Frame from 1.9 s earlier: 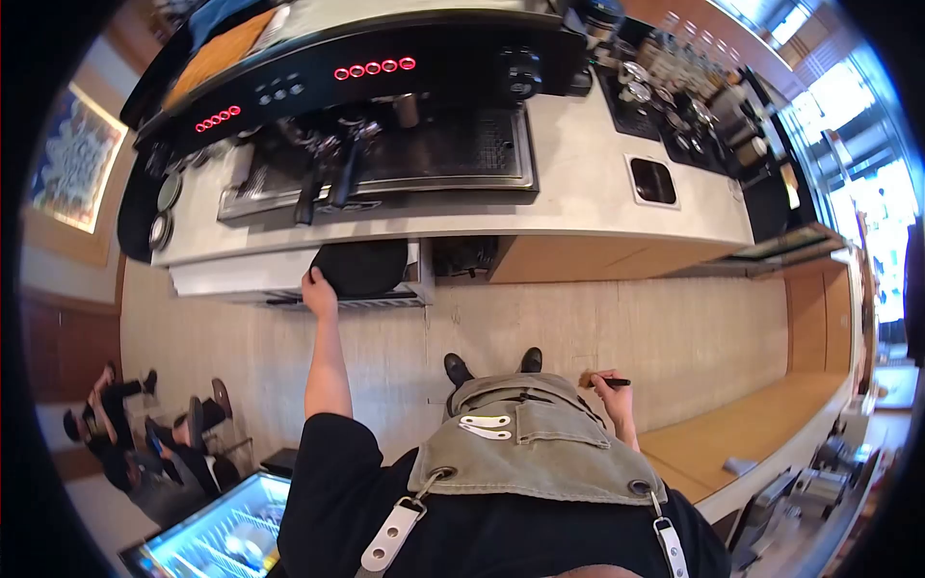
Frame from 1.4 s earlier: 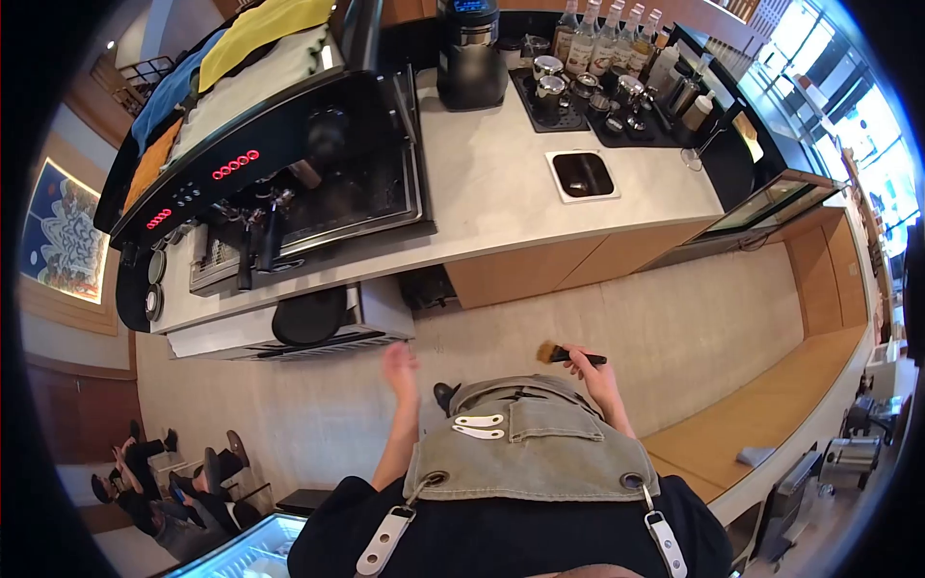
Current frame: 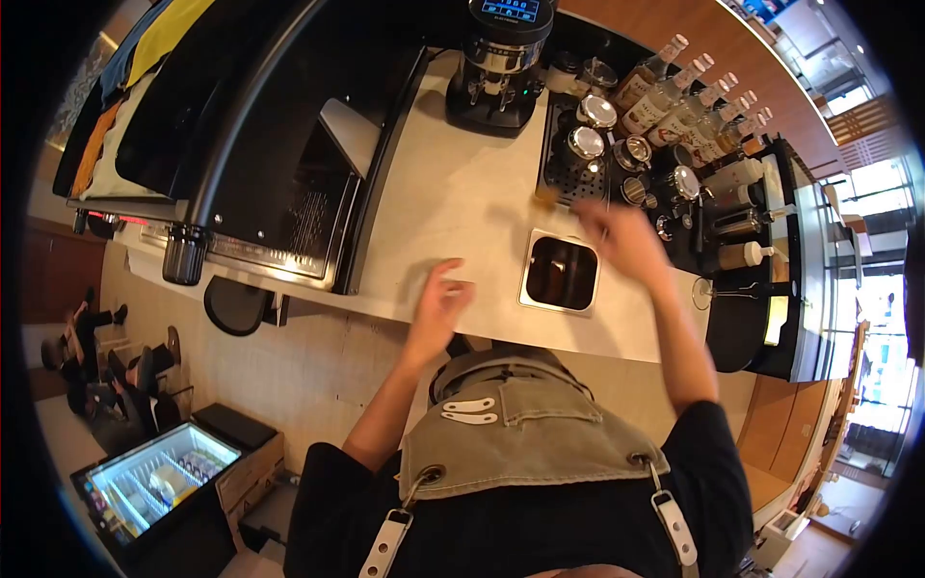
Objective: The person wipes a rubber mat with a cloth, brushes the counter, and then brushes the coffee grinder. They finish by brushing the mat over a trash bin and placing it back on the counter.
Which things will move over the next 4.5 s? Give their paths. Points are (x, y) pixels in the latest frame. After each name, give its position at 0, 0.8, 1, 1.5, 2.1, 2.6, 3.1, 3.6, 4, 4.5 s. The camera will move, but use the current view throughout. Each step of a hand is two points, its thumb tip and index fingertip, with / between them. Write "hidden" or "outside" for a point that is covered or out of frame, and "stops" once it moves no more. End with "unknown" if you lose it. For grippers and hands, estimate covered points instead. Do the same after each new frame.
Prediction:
small black-handled cleaning brush: (564, 202) (537, 119) (532, 139) (517, 231) (448, 122) (428, 91) (437, 164) (454, 173) (460, 174) (503, 149)
left hand: (467, 292)/(460, 270) (446, 454)/(448, 454) (430, 451)/(432, 450) (408, 458)/(408, 456) (395, 456)/(396, 453) (418, 466)/(426, 464) (390, 439)/(391, 437) (389, 432)/(389, 430) (396, 444)/(397, 443) (394, 427)/(393, 425)
right hand: (585, 225)/(579, 206) (543, 127)/(539, 125) (541, 146)/(538, 142) (526, 244)/(527, 240) (460, 136)/(460, 118) (422, 104)/(426, 103) (446, 180)/(438, 164) (477, 194)/(463, 177) (475, 191)/(467, 175) (512, 174)/(508, 147)

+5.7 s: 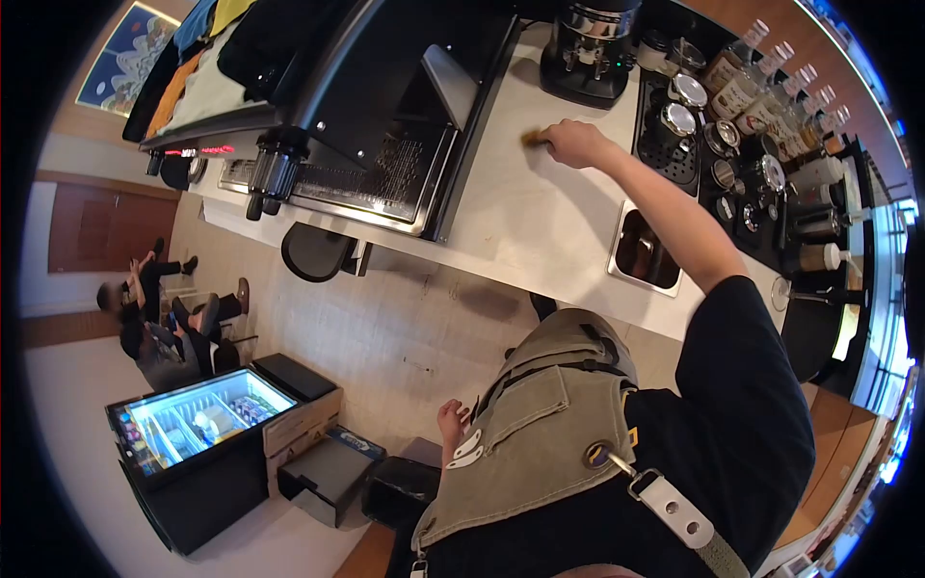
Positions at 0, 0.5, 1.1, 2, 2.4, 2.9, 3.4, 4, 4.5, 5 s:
small black-handled cleaning brush: (541, 137) (502, 107) (520, 86) (568, 147) (521, 297) (497, 304) (569, 319) (656, 290) (638, 174) (614, 255)
left hand: (454, 400)/(454, 397) (450, 411)/(450, 410) (450, 404)/(451, 402) (442, 431)/(443, 428) (475, 427)/(476, 424) (479, 423)/(478, 420) (507, 410)/(508, 409) (632, 306)/(631, 293) (571, 326)/(565, 318) (522, 453)/(525, 455)
right hand: (555, 143)/(554, 139) (511, 123)/(502, 106) (527, 102)/(530, 99) (567, 156)/(569, 149) (546, 296)/(539, 279) (521, 299)/(507, 284) (594, 308)/(580, 294) (659, 302)/(647, 295) (628, 193)/(634, 196) (610, 255)/(621, 249)

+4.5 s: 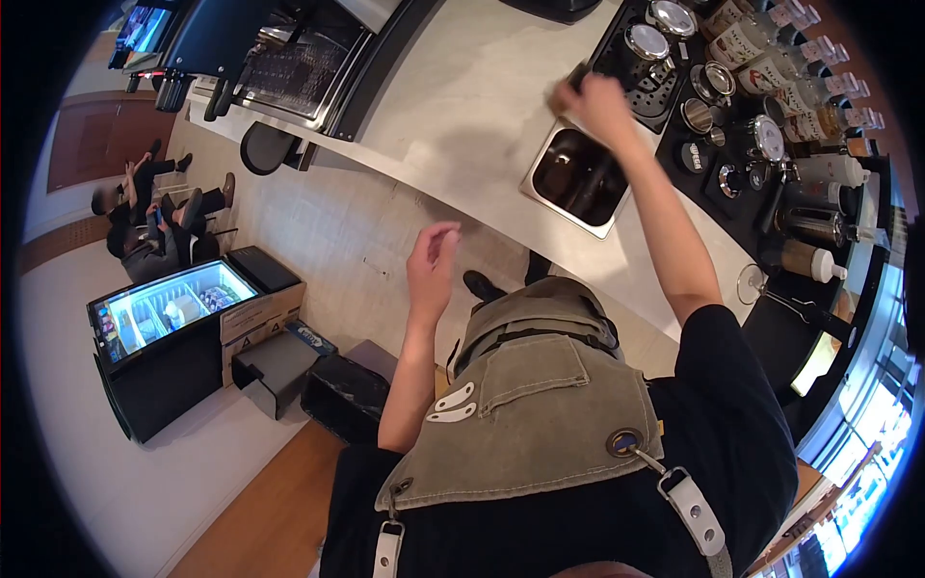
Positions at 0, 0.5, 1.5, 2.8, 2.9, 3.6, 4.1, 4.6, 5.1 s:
small black-handled cleaning brush: (569, 85) (521, 169) (526, 286) (678, 235) (680, 200) (589, 99) (503, 177) (454, 164) (407, 155)
left hand: (452, 237)/(452, 229) (435, 371)/(438, 374) (411, 380)/(417, 382) (404, 321)/(405, 318) (407, 317)/(408, 314) (431, 299)/(432, 300) (420, 328)/(423, 329) (385, 317)/(388, 316) (374, 320)/(377, 320)
right hand: (550, 103)/(565, 111) (511, 167)/(536, 166) (519, 277)/(527, 274) (664, 232)/(664, 218) (670, 200)/(672, 188) (584, 101)/(580, 94) (514, 179)/(508, 163) (458, 177)/(447, 158) (417, 167)/(403, 150)

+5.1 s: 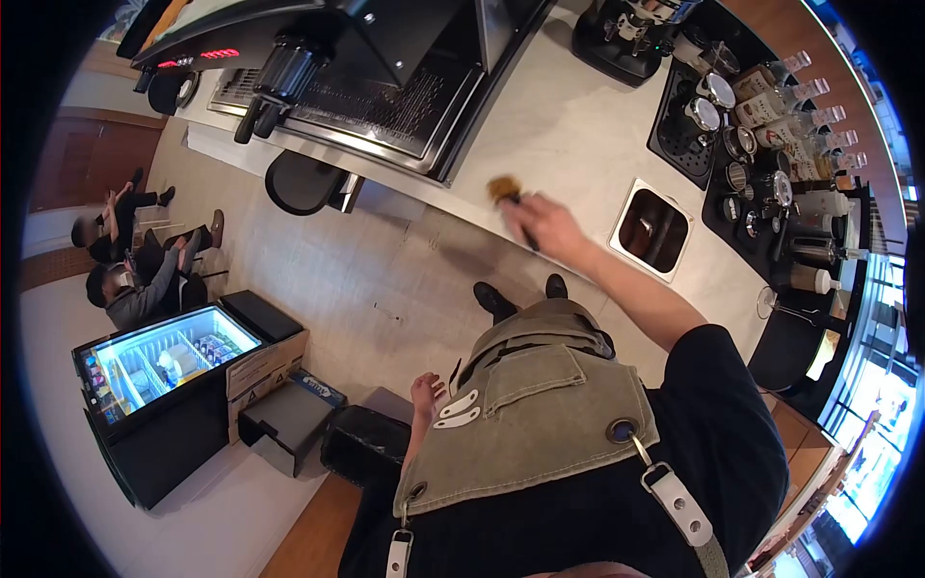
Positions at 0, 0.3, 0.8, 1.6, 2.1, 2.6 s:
small black-handled cleaning brush: (515, 208) (531, 138) (507, 155) (397, 201) (487, 223) (619, 303)
left hand: (429, 372)/(430, 372) (423, 368)/(425, 367) (413, 369)/(415, 369) (415, 362)/(415, 360) (416, 348)/(417, 347) (455, 290)/(454, 292)
right hand: (525, 222)/(510, 203) (522, 147)/(520, 141) (506, 162)/(499, 153) (397, 215)/(391, 191) (481, 224)/(479, 215) (622, 295)/(613, 302)

